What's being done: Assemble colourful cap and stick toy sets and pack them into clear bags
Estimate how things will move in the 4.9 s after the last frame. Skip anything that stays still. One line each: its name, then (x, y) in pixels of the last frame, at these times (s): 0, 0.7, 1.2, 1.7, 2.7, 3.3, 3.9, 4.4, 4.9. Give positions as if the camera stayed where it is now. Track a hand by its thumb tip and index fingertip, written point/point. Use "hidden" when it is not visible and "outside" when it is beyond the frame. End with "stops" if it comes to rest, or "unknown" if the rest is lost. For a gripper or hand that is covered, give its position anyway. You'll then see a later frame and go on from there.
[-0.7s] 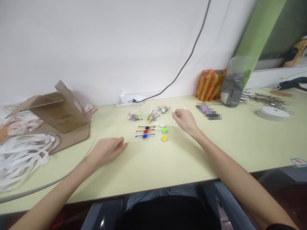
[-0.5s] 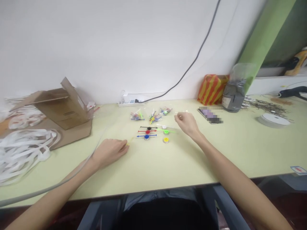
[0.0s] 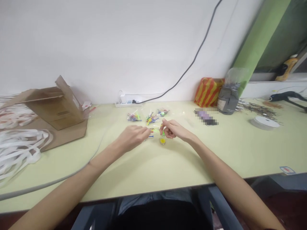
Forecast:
yellow arrow stick: (155, 128) (163, 139) (161, 138) (161, 139) (162, 137) stops
left hand: (148, 134)/(143, 138) (159, 141)/(154, 146) (157, 141)/(151, 147) (154, 141)/(150, 146) (155, 141)/(154, 143) (146, 133)/(148, 134) (123, 125)/(129, 127) unknown
right hand: (162, 121)/(164, 135) (167, 139)/(175, 141) (166, 138)/(175, 139) (166, 138)/(172, 140) (165, 135)/(175, 137) (166, 124)/(177, 132) (169, 127)/(163, 128) unknown

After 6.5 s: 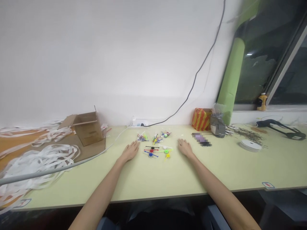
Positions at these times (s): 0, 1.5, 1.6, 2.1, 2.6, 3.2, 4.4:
white cap and stick toy: (165, 148) hidden hidden hidden hidden (165, 146) (159, 141)
clear plastic bag: (182, 137) (153, 140) (153, 141) (154, 144) (152, 142) (148, 138) (149, 139)
left hand: (138, 148)/(140, 143) (145, 142)/(153, 139) (144, 145)/(154, 138) (147, 152)/(158, 139) (151, 152)/(157, 138) (145, 144)/(144, 130) (145, 145)/(146, 131)
right hand: (181, 144)/(179, 139) (159, 145)/(155, 143) (157, 148)/(154, 146) (154, 157)/(145, 155) (158, 153)/(149, 155) (168, 145)/(170, 147) (165, 142)/(164, 141)

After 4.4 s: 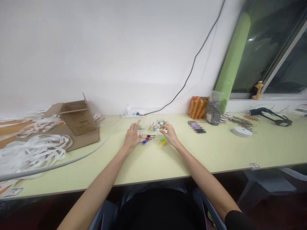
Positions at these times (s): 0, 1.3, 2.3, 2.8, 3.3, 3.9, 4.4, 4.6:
yellow arrow stick: (164, 142) (164, 142) (164, 142) (164, 142) (154, 130) (142, 134) (140, 131) (140, 131)
yellow round cap: (164, 143) (164, 143) (164, 143) (164, 143) (154, 130) (142, 134) (140, 132) (140, 132)
green cap and stick toy: (163, 139) (153, 133) (144, 134) (143, 134) (146, 135) (141, 133) (138, 133) (138, 133)
left hand: (140, 134)/(141, 120) (145, 138)/(146, 123) (144, 135)/(144, 122) (142, 134)/(142, 121) (148, 136)/(145, 123) (142, 133)/(141, 121) (140, 134)/(140, 121) (139, 134)/(140, 121)
right hand: (160, 130)/(159, 130) (157, 131)/(155, 132) (158, 128)/(155, 129) (166, 142)/(169, 143) (158, 129)/(159, 131) (159, 129)/(155, 124) (150, 143)/(148, 141) (150, 139)/(149, 139)

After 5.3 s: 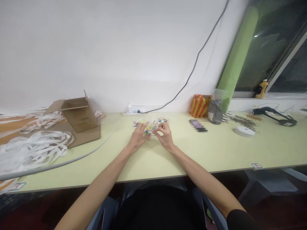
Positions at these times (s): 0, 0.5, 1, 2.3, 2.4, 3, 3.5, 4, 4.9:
blue cap and stick toy: (146, 132) (140, 128) (140, 131) (141, 132) (142, 132) (144, 131) (147, 135) (150, 139) (148, 142)
red cap and stick toy: (148, 137) (148, 137) (156, 125) (145, 131) (146, 131) (146, 129) (151, 134) (153, 139) (152, 142)
black cap and stick toy: (149, 134) (149, 134) (149, 134) (160, 124) (159, 125) (147, 129) (151, 135) (155, 141) (155, 145)
clear plastic bag: (148, 128) (142, 125) (144, 127) (144, 128) (145, 128) (146, 133) (150, 135) (154, 140) (152, 143)
left hand: (148, 135)/(149, 122) (139, 131)/(138, 117) (139, 133)/(140, 120) (137, 135)/(139, 122) (138, 136)/(141, 122) (150, 134)/(148, 126) (150, 133)/(149, 126) (150, 132)/(151, 131) (147, 130)/(148, 129)
right hand: (154, 130)/(154, 132) (154, 140)/(149, 141) (163, 125)/(159, 126) (165, 125)/(162, 125) (164, 125)/(161, 125) (158, 128)/(158, 122) (155, 130)/(154, 130) (159, 127)/(159, 130) (159, 130)/(157, 128)

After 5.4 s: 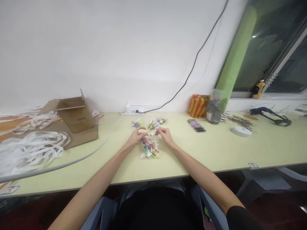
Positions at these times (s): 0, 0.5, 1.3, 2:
blue cap and stick toy: (146, 146) (146, 150) (153, 149) (160, 145)
red cap and stick toy: (151, 146) (151, 149) (160, 147) (166, 144)
clear plastic bag: (150, 147) (150, 150) (158, 147) (163, 143)
left hand: (149, 133)/(147, 130) (151, 136)/(150, 136) (151, 138)/(149, 141) (152, 137)/(150, 141)
right hand: (157, 129)/(156, 136) (150, 136)/(151, 138) (154, 134)/(154, 136) (158, 131)/(159, 132)

